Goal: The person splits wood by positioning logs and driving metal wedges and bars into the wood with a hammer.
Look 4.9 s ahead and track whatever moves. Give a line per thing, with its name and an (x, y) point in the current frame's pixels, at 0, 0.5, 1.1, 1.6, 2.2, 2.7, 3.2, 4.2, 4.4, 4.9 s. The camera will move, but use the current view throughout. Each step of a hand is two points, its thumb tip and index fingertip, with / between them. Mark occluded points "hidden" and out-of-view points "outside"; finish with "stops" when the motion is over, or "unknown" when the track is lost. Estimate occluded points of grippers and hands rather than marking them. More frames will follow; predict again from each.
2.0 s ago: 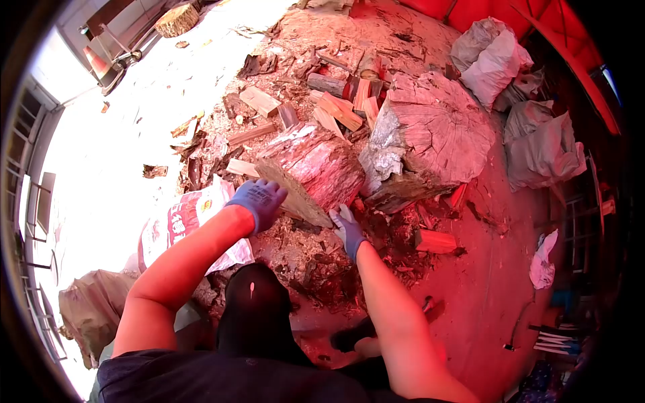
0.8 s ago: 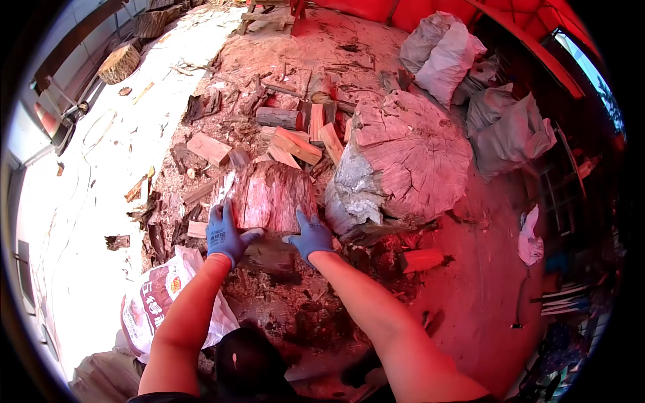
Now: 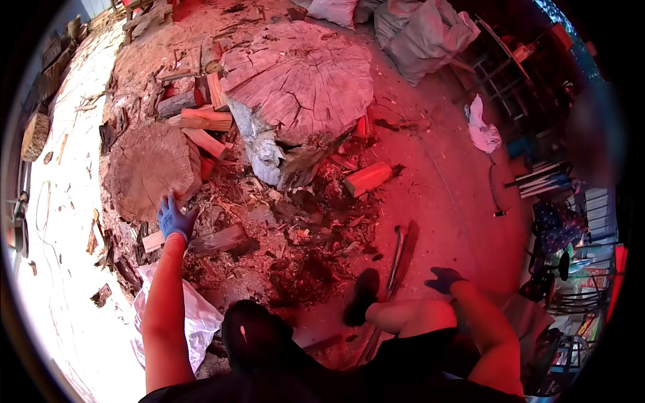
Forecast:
short round log with brown cut face: (156, 171) (153, 194) stops
long metal bar with flat blade: (393, 292) (393, 292) (388, 300) (402, 308) (449, 285) (413, 292) (385, 284) (292, 231) (282, 216) (292, 209)
left hand: (196, 210)/(172, 192) (246, 274)/(243, 253) (201, 370)/(202, 363) (170, 379)/(152, 357) outside (420, 334)/(418, 311) (335, 377)/(319, 372) (342, 356)/(330, 356) (344, 361)/(339, 359) (332, 354)/(324, 353)
right hand: (425, 285)/(431, 268) (409, 343)/(406, 339) (370, 331)/(370, 333) (391, 336)/(390, 336) (478, 299)/(479, 304) (407, 282)/(402, 286) (376, 299)/(374, 315) (284, 310)/(298, 315) (279, 297)/(291, 301) (283, 309)/(293, 312)

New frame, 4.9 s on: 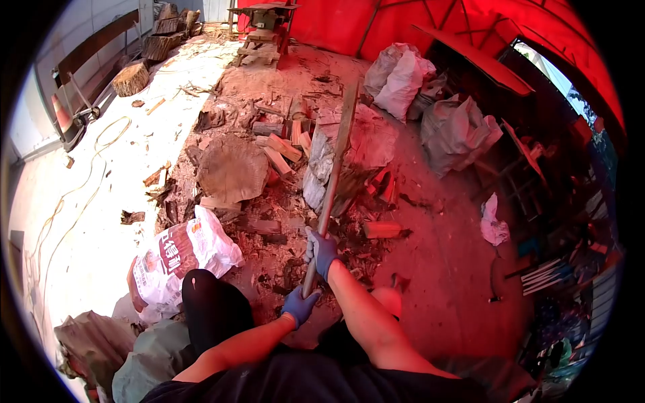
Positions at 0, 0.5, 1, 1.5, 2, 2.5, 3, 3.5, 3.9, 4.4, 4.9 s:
long metal bar with flat blade: (332, 189) (365, 166) (339, 178) (319, 187) (321, 187) (325, 190) (321, 202) (319, 199) (325, 194) (328, 186) (320, 191)
hatchet with shiny metal handle: (397, 283) (397, 283) (397, 283) (397, 283) (397, 283) (397, 283) (397, 283) (397, 283) (397, 283) (399, 286) (393, 296)
short-handled sledgehammer: hidden hidden hidden hidden hidden hidden hidden (354, 352) (359, 350) (391, 299) (386, 310)
left hand: (319, 292)/(312, 297) (334, 292)/(323, 291) (341, 215)/(335, 227) (320, 276)/(315, 284) (319, 279)/(311, 281) (333, 277)/(325, 275) (334, 281)/(330, 283) stops
right hand: (308, 228)/(311, 236) (332, 213)/(333, 221) (400, 54)/(401, 62) (298, 216)/(305, 222) (299, 216)/(306, 222) (310, 215)/(315, 222) (401, 265)/(399, 269) (352, 350)/(354, 353) (357, 344)/(358, 350) (385, 302)/(390, 307) (377, 312)/(379, 313)

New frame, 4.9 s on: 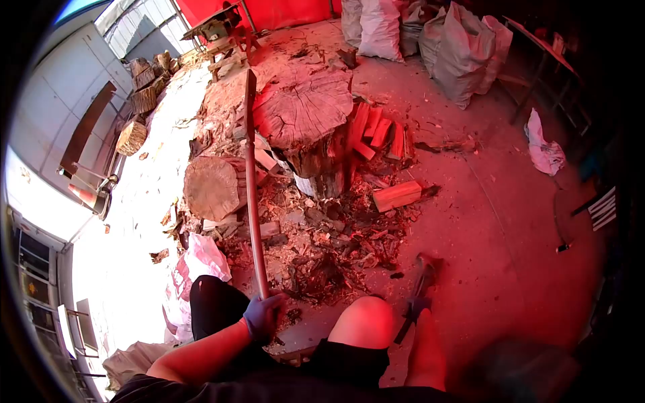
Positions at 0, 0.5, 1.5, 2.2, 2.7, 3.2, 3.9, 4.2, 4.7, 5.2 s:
hatchet with shiny metal handle: (419, 282) (395, 287) (171, 155) (202, 125) (210, 128) (204, 125) (208, 126) (212, 126) (224, 124) (217, 126)
short-handled sledgehammer: (418, 297) (418, 304) (317, 270) (299, 235) (228, 146) (177, 77) (146, 33) (221, 90) (213, 103) (160, 52)
left hand: (282, 296)/(285, 298) (301, 314)/(309, 292) (190, 176)/(194, 184) (220, 149)/(223, 158) (227, 143)/(231, 151) (222, 141)/(227, 151) (225, 141)/(229, 150) (231, 142)/(234, 152) (245, 148)/(247, 157) (236, 145)/(241, 154)
right hand: (407, 301)/(409, 302) (409, 282)/(410, 287) (308, 252)/(314, 252) (287, 251)/(294, 254) (221, 171)/(232, 181) (181, 99)/(195, 123) (154, 55)/(169, 69) (225, 94)/(236, 119) (216, 102)/(232, 121) (167, 77)/(183, 94)

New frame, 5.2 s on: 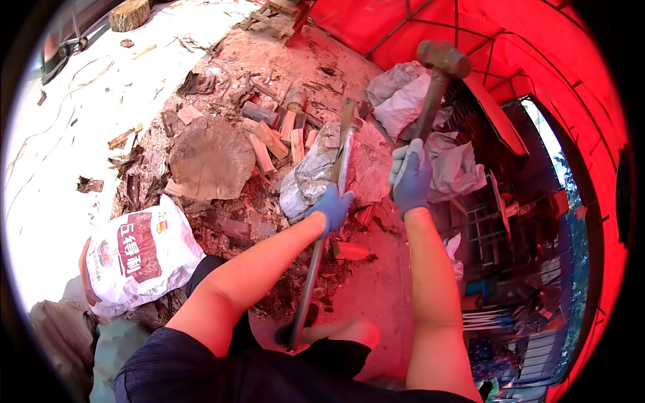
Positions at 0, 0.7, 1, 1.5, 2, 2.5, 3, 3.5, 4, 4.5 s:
short-handled sledgehammer: (431, 106) (433, 112) (408, 162) (378, 156) (438, 121) (477, 103) (433, 121) (379, 146) (388, 140) (380, 179)
right hand: (420, 141)/(399, 154) (416, 149)/(397, 162) (414, 178)/(396, 200) (381, 169)/(373, 191) (422, 156)/(401, 167) (456, 142)/(430, 153) (430, 152)/(411, 173) (386, 171)/(376, 195) (398, 161)/(383, 183) (379, 203)/(363, 217)

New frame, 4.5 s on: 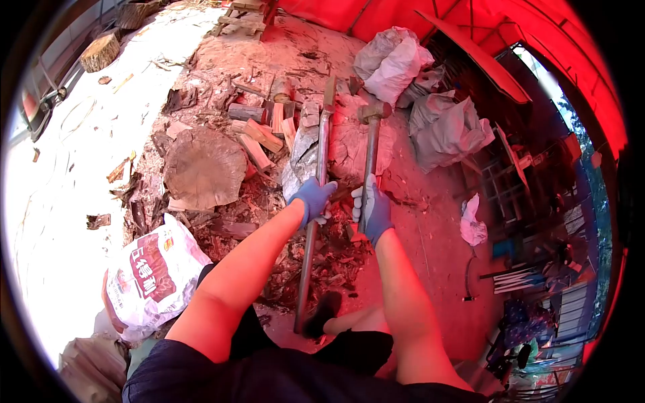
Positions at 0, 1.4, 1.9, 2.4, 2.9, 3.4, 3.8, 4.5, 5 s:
long metal bar with flat blade: (314, 214) (384, 218) (451, 238) (391, 268) (375, 250) stops
hatchet with shiny metal handle: (324, 149) (327, 153) (332, 161) (340, 159) (338, 164) (336, 168) (330, 154) (323, 150) (322, 150)
short-handled sledgehammer: (372, 151) (308, 286) (308, 286) (308, 286) (308, 286) (334, 268) (314, 281) (360, 135) (453, 71)
left hand: (337, 184)/(326, 191) (332, 186)/(322, 195) (329, 186)/(335, 189) (328, 195)/(334, 197) (331, 194)/(335, 190) (336, 194)/(334, 190) stops
right hand: (372, 177)/(357, 196) (380, 282)/(363, 289) (446, 280)/(433, 280) (385, 304)/(389, 304) (351, 276)/(355, 280) (338, 267)/(341, 277) (307, 274)/(306, 284) (359, 156)/(350, 175) (429, 101)/(403, 108)

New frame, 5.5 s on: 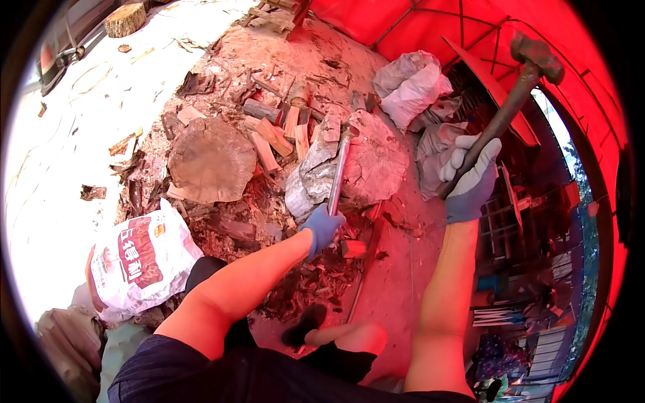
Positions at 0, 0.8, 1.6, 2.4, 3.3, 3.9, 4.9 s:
hatchet with shiny metal handle: (340, 171) (334, 175) (279, 151) (296, 180) (395, 269) (360, 348) hidden
short-handled sledgehammer: (507, 111) (468, 125) (369, 206) (313, 268) (282, 286) (266, 294) (266, 294)
left hand: (346, 220)/(339, 217) (333, 221)/(329, 222) (290, 185)/(282, 191) (304, 214)/(294, 222) (368, 340)/(374, 318) (325, 281)/(322, 270) (359, 170)/(333, 153)
right hand: (499, 145)/(462, 144) (431, 156)/(406, 163) (377, 240)/(362, 255) (322, 291)/(325, 299) (389, 286)/(382, 283) (353, 355)/(353, 358) (408, 144)/(412, 145)

